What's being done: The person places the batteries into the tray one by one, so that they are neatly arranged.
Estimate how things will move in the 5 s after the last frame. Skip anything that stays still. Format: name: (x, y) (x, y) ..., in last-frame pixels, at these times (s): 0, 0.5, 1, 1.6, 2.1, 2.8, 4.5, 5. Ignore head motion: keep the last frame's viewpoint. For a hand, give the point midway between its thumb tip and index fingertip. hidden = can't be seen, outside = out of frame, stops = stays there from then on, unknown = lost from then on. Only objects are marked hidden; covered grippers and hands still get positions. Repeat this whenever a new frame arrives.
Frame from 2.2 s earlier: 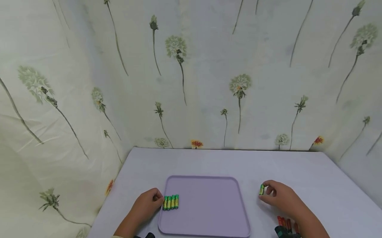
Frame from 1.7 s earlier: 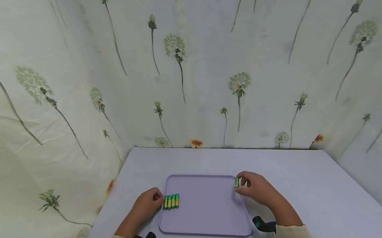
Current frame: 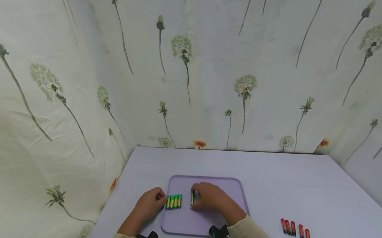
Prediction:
green and yellow battery: (192, 198) (186, 200) (182, 200) stops
right hand: (199, 198) (192, 199) (189, 200) (189, 200) (198, 192) (233, 192) (303, 229) unknown

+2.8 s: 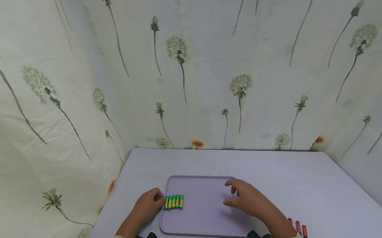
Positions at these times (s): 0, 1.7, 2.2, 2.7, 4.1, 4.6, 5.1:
red and black battery: (305, 231) (305, 231) (305, 228) (305, 224) (223, 201) (202, 203) (193, 202)
right hand: (230, 191) (300, 225) unknown

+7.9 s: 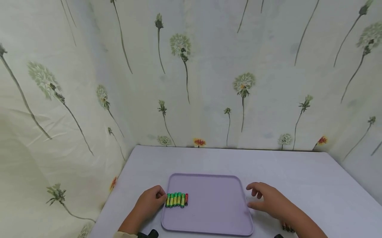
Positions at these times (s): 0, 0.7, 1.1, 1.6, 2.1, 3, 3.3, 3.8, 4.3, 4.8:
red and black battery: (300, 228) (300, 228) (300, 228) (300, 226) (302, 223) (253, 194) (237, 194) (215, 194) (201, 194) (191, 201)
right hand: (252, 195) (297, 217) (299, 222) (299, 221) (300, 219) (256, 193) (241, 193) (220, 194) (207, 195) (197, 202)

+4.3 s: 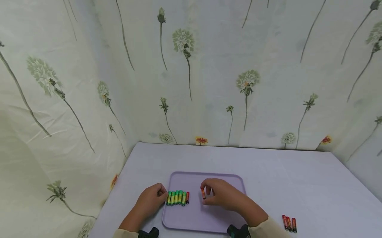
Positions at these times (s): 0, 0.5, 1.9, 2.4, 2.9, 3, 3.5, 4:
red and black battery: (203, 193) (192, 200) (190, 196) stops
right hand: (209, 194) (199, 200) (195, 196) (194, 196) (197, 195) (199, 194) (233, 190) (276, 200)

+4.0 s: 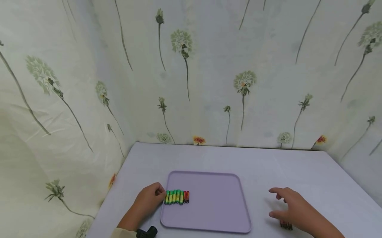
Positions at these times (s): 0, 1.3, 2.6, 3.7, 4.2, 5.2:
red and black battery: (286, 225) (286, 221) (271, 204) (222, 189) (205, 190) (190, 197)
right hand: (272, 199) (290, 219) (273, 201) (227, 189) (211, 189) (197, 196)

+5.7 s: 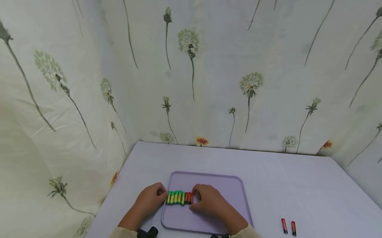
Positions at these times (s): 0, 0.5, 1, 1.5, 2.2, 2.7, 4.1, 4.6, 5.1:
red and black battery: (294, 228) (294, 228) (294, 228) (294, 228) (294, 228) (294, 228) (296, 222) (286, 207) (263, 199)
right hand: (198, 198) (197, 197) (198, 197) (215, 192) (285, 206) (293, 219) (293, 220) (285, 204) (264, 197)

